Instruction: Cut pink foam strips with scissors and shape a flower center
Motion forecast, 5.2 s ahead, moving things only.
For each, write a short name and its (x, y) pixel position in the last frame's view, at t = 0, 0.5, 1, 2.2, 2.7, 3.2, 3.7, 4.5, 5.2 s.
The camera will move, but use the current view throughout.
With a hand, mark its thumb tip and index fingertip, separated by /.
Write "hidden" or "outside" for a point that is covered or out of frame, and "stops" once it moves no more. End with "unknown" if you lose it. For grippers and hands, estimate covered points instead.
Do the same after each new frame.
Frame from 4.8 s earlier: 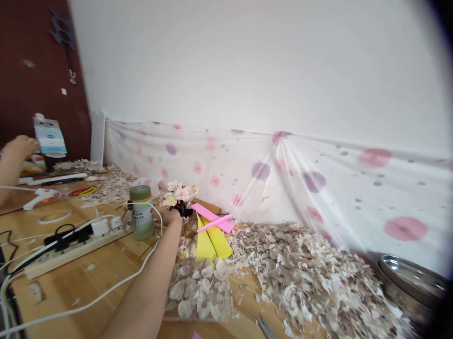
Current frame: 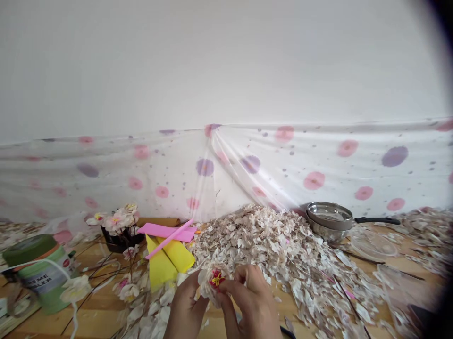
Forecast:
white flower with pink and yellow center: (214, 279) (214, 274) (210, 269) (217, 264) (215, 265) (213, 263) (213, 264) (210, 264) hidden
left hand: (208, 288)/(216, 275) (213, 285)/(215, 278) (210, 281)/(210, 279) (218, 279)/(211, 291) (210, 278)/(206, 290) (207, 282)/(204, 296) (208, 281)/(204, 294) (216, 278)/(209, 288) unknown
right hand: (227, 288)/(220, 295) (222, 287)/(214, 288) (212, 293)/(206, 281) (220, 290)/(212, 278) (217, 294)/(210, 277) (215, 298)/(208, 279) (213, 299)/(208, 281) (215, 306)/(209, 284) unknown

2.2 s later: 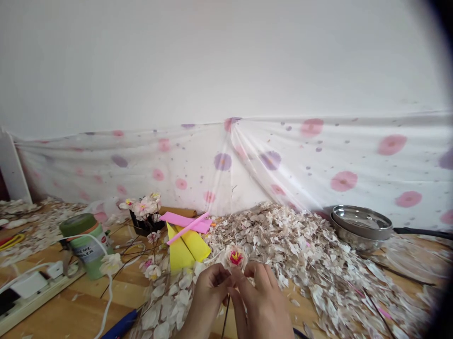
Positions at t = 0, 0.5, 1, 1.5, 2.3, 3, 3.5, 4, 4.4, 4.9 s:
white flower with pink and yellow center: (235, 258) (233, 259) (232, 257) (232, 258) (229, 258) hidden hidden (232, 257) (230, 259) (245, 276)
left hand: (237, 273)/(229, 284) (227, 271)/(224, 281) (225, 274)/(222, 287) (226, 274)/(223, 286) (235, 272)/(227, 281) unknown
right hand: (239, 284)/(231, 272) (236, 288)/(230, 270) (235, 292)/(228, 272) (233, 293)/(228, 274) (235, 300)/(229, 278) unknown

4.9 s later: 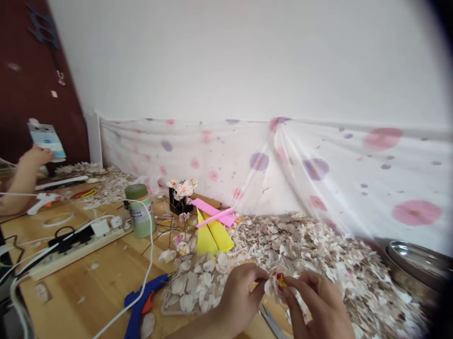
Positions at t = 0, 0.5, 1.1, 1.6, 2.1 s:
white flower with pink and yellow center: (277, 282) (283, 286) (285, 289) (283, 287) (281, 288)
right hand: (285, 290)/(282, 283) (289, 290)/(286, 283) (292, 288)/(288, 289) (290, 287)/(285, 293) (298, 294)/(289, 300)

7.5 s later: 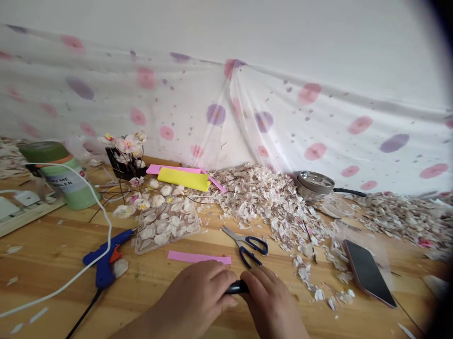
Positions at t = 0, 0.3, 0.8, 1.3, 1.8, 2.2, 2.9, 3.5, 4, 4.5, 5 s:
black marker with pink end: (238, 287) (230, 287) (224, 284) (251, 264) (254, 269) (267, 280) (281, 323) (260, 331) (266, 313) (264, 311) (258, 312)
left hand: (229, 298)/(235, 286) (244, 291)/(235, 284) (222, 281)/(218, 277) (219, 290)/(220, 256) (239, 300)/(247, 294) (250, 310)/(260, 315) (202, 241)/(209, 244) (191, 242)/(212, 247) stops
right hand: (240, 282)/(238, 288) (231, 285)/(224, 279) (226, 293)/(225, 290) (252, 276)/(241, 276) (254, 282)/(242, 278) (252, 274)/(251, 298) (253, 309)/(249, 308) (223, 313)/(226, 311) (230, 299)/(230, 308) (227, 300)/(227, 310) (224, 299)/(224, 309)

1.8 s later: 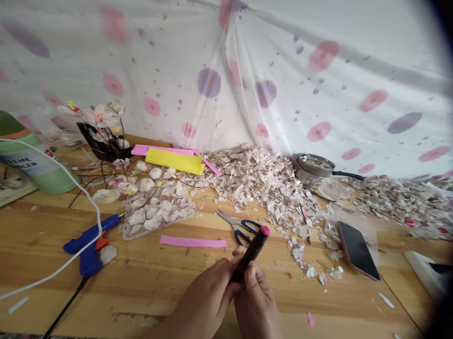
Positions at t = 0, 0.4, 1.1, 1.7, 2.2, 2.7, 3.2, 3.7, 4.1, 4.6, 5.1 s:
black marker with pink end: (251, 254) (264, 266) (280, 314) (257, 319) (263, 301) (261, 299) (255, 299) (248, 310) (250, 298) (251, 306) (258, 286)
black marker cap: hidden hidden (195, 228) (199, 233) (199, 236) stops
left hand: (234, 284)/(243, 277) (246, 297)/(256, 299) (195, 227)/(202, 230) (182, 229)/(205, 234) (183, 231)/(204, 236) (182, 231)/(205, 236) (182, 232)/(206, 234) (184, 233)/(208, 234) stops
right hand: (251, 270)/(238, 265) (249, 262)/(247, 283) (250, 300)/(246, 297) (218, 300)/(221, 300) (225, 288)/(225, 296) (222, 288)/(222, 298) (219, 287)/(219, 297) (219, 287)/(218, 294) (219, 286)/(218, 294) (222, 285)/(222, 292) (222, 284)/(222, 292)

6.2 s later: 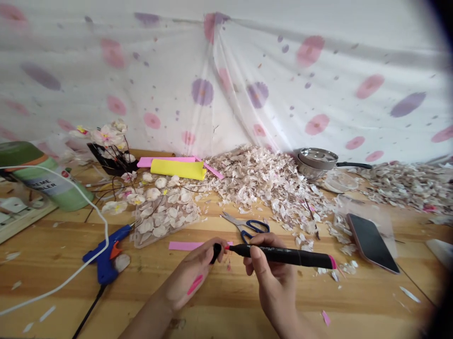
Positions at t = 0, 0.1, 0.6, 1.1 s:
black marker with pink end: (282, 255) (270, 258) (264, 274) (248, 259)
black marker cap: (215, 252) (218, 260) (226, 292) hidden
left hand: (213, 247)/(225, 246) (215, 254)/(228, 252) (226, 287)/(244, 294) (230, 287)/(241, 292)
right hand: (251, 248)/(251, 247) (242, 252)/(242, 253) (235, 283)/(237, 284) unknown

